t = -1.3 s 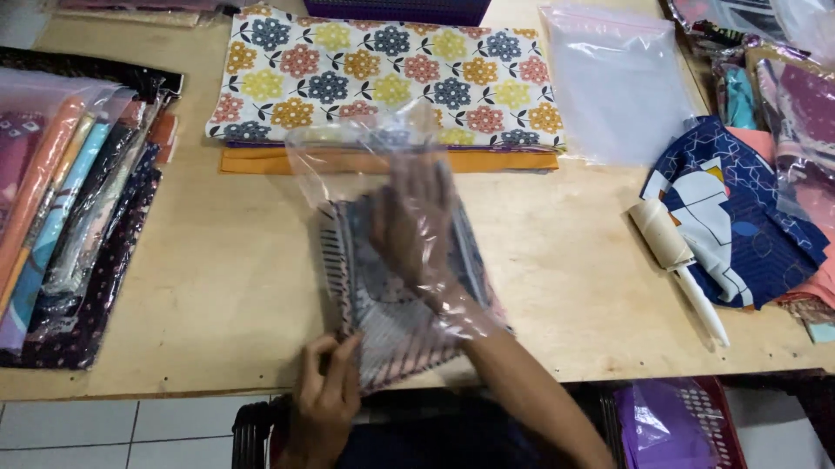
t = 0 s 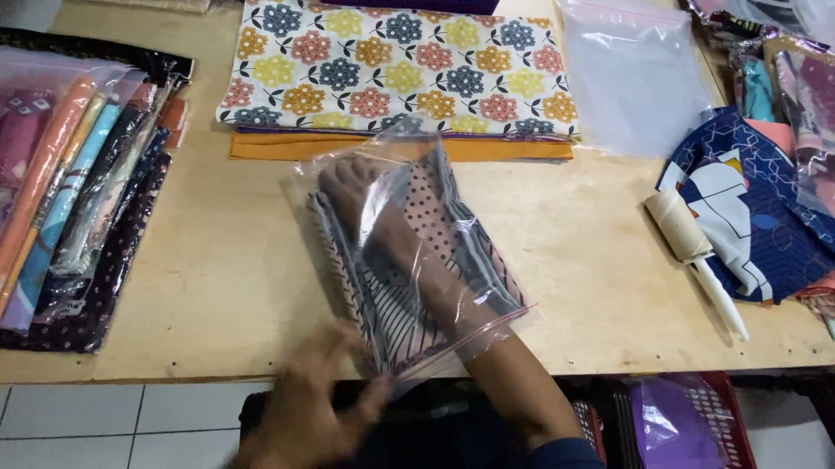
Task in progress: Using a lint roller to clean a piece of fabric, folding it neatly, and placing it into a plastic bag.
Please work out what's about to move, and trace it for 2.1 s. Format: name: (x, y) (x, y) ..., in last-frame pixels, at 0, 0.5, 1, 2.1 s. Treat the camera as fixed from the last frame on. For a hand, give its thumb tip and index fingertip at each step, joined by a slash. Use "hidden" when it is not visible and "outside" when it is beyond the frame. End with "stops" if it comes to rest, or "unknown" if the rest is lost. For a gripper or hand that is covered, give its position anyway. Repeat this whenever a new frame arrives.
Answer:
folded pink and grey patterned fabric: (412, 264) (404, 263) (407, 261) (391, 229)
left hand: (382, 370)/(364, 348) (295, 154)/(290, 163) (277, 170)/(280, 173) (496, 295)/(493, 254)
right hand: (324, 207)/(320, 195) (304, 214)/(296, 186) (353, 169)/(370, 143) (319, 216)/(323, 186)

